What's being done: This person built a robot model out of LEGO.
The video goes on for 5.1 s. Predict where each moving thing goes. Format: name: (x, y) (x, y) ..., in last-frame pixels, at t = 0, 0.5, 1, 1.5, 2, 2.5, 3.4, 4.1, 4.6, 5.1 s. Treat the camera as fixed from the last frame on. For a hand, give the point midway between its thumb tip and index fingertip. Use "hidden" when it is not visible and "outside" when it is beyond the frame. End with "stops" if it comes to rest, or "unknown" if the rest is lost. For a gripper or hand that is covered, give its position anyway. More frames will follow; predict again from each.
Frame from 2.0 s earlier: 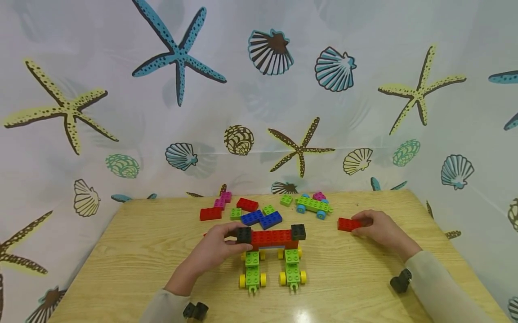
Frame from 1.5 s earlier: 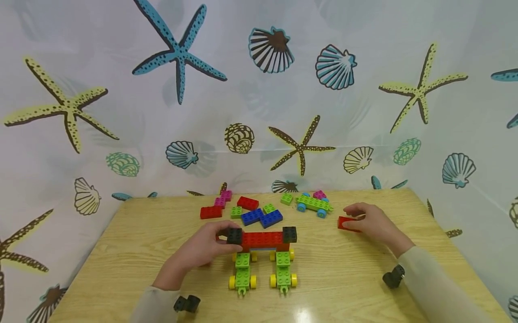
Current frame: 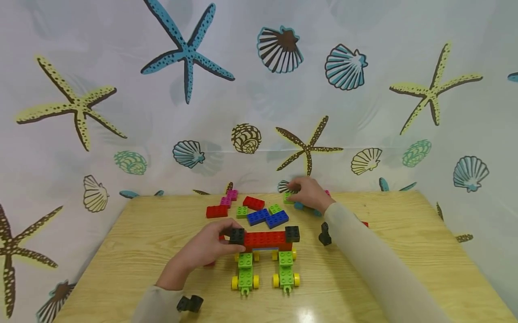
small lime green square brick: (289, 197) (289, 197) (288, 196) (289, 194) (292, 200) (283, 209) (264, 232) stops
left hand: (234, 233) (234, 233) (234, 233) (235, 232) (237, 232) (239, 232) (240, 231) (245, 227) stops
right hand: (271, 190) (269, 194) (269, 193) (269, 191) (270, 196) (264, 204) (247, 226) (246, 228) (257, 227) (261, 231)

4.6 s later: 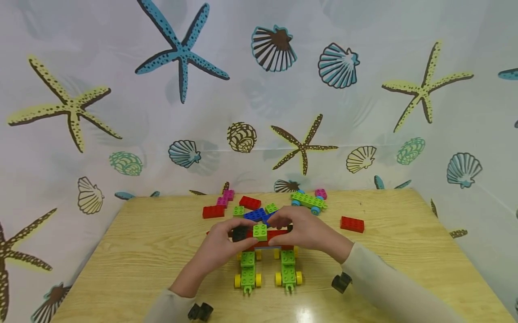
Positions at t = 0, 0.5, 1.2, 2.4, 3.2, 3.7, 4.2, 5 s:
left hand: (245, 225) (245, 226) (246, 227) (250, 228) (239, 232) stops
right hand: (254, 226) (258, 229) (258, 230) (258, 231) (264, 206) (262, 200) (256, 199) (255, 200)

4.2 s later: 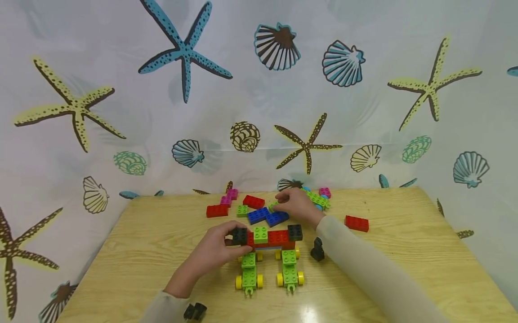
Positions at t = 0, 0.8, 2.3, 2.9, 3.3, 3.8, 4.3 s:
small lime green square brick: (274, 206) (274, 207) (279, 212) (276, 228) (274, 232) stops
right hand: (260, 198) (259, 199) (260, 205) (257, 221) (255, 224) stops

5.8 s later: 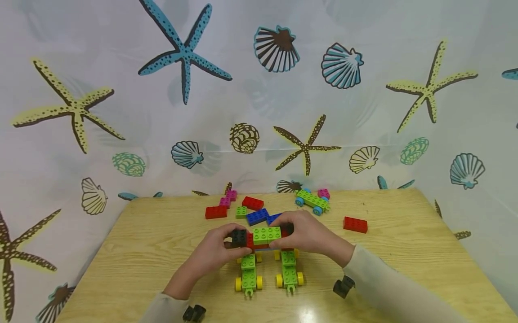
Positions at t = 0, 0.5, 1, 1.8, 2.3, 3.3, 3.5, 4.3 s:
right hand: (255, 229) (259, 221) (268, 207) (270, 203) (267, 208) stops

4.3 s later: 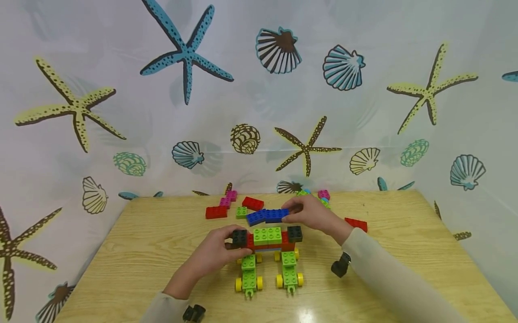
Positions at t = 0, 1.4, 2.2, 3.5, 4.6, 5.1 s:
blue rectangular brick: (277, 215) (267, 228) stops
right hand: (267, 210) (260, 219) (254, 221) (253, 224) (260, 225) (264, 215)

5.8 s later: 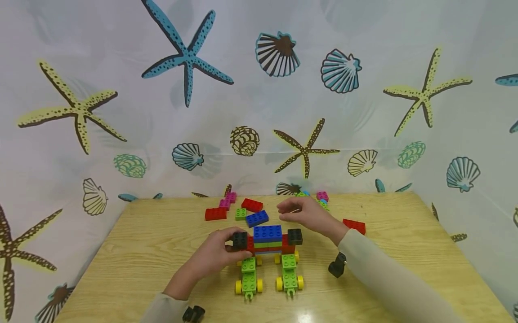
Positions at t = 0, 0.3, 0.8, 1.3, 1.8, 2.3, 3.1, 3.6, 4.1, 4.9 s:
blue rectangular brick: (257, 218) (257, 218) (257, 218) (257, 218) (257, 218) (257, 218) (269, 212) (277, 209) (273, 220) (267, 228)
right hand: (263, 208) (259, 207) (253, 206) (250, 209) (249, 210) (249, 211) (260, 206) (268, 203) (265, 213) (259, 220)

